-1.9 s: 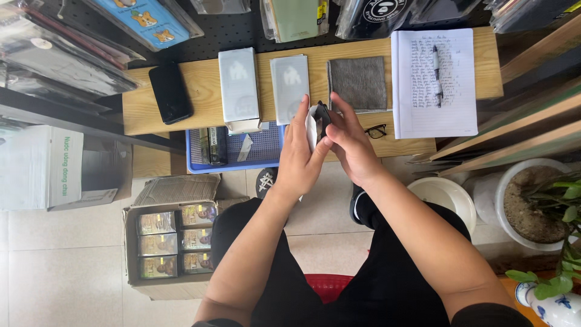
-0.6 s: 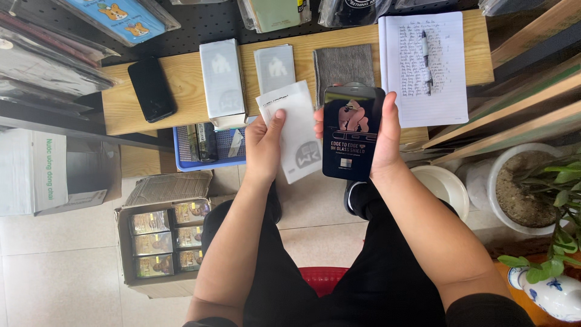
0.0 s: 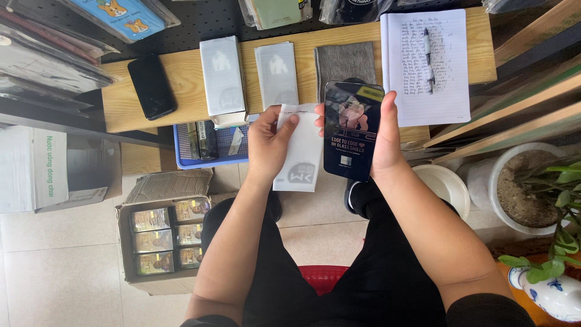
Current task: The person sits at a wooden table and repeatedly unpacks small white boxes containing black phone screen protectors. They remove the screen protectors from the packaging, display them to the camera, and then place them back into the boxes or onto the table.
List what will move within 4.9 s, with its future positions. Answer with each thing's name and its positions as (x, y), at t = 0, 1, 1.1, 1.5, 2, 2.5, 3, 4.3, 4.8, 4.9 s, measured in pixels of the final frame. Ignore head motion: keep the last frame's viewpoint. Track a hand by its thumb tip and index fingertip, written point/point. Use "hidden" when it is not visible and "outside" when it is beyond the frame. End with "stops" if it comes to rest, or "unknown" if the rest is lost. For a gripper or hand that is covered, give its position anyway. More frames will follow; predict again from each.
black screen protector with gorilla print: (352, 131) (387, 100) (382, 103) (377, 105) (353, 113) (321, 145) hidden hidden hidden hidden
white translucent paper sleeve: (299, 148) (320, 164) (323, 170) (322, 177) (339, 179) (317, 166) (309, 154) (291, 105) (328, 129) (328, 131)
left hand: (295, 120)/(295, 116) (328, 151)/(325, 152) (333, 155)/(331, 156) (337, 159)/(337, 158) (339, 151)/(341, 151) (316, 128)/(312, 133) (308, 123)/(305, 120) (282, 106)/(286, 119) (327, 129)/(310, 133) (331, 132)/(312, 135)
right hand: (395, 93)/(334, 100) (441, 66)/(373, 65) (436, 66)/(366, 70) (426, 66)/(362, 72) (392, 76)/(351, 63) (351, 112)/(327, 99) (317, 136)/(316, 114) (294, 159)/(297, 164) (346, 97)/(336, 117) (359, 88)/(344, 109)

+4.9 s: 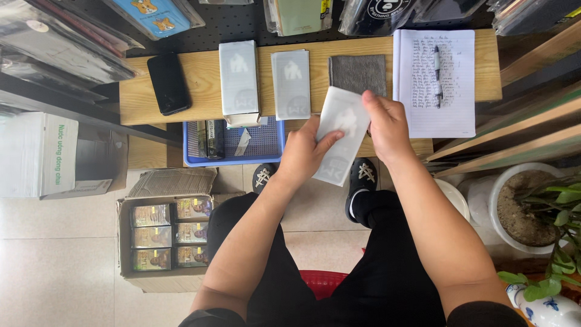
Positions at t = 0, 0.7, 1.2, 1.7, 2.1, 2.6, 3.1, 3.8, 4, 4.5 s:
white translucent paper sleeve: (340, 136) (244, 82) (239, 75) stops
white translucent paper sleeve: (291, 84) (291, 84) (291, 84) (291, 84) (291, 84) (312, 113) (293, 137) (279, 163) (280, 164) (295, 168)
left hand: (343, 137)/(324, 139) (241, 88)/(226, 79) (251, 86)/(232, 82) (261, 89)/(247, 84) (287, 112)/(292, 125) (294, 137)/(299, 143) (280, 127)/(293, 110) (263, 126)/(333, 130) (259, 124)/(324, 124) (269, 130)/(324, 130)
right hand: (372, 97)/(356, 116) (345, 104)/(336, 112) (327, 120)/(325, 130) (325, 132)/(320, 138) (332, 143)/(327, 147) (331, 131)/(329, 131) (315, 150)/(307, 169) (307, 175)/(304, 180) (304, 190)/(303, 189) (329, 164)/(323, 159)

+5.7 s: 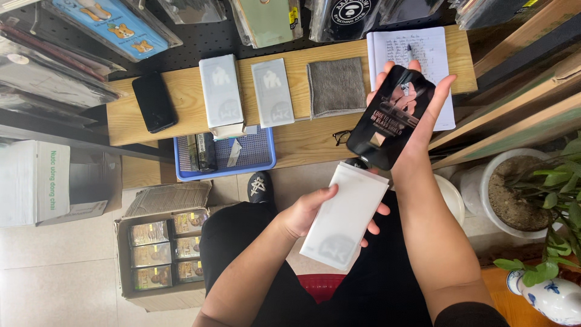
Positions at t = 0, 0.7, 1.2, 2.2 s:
white translucent paper sleeve: (344, 216) (309, 187) (298, 176) hidden
black screen protector with gorilla print: (391, 117) (312, 181) (302, 171) (260, 151)
left hand: (333, 187)/(383, 192) (290, 150)/(331, 150) (277, 143)/(316, 139) (225, 130)/(271, 120)
right hand: (448, 83)/(409, 66) (360, 126)/(325, 110) (317, 161)/(307, 124) (276, 246)/(251, 214)

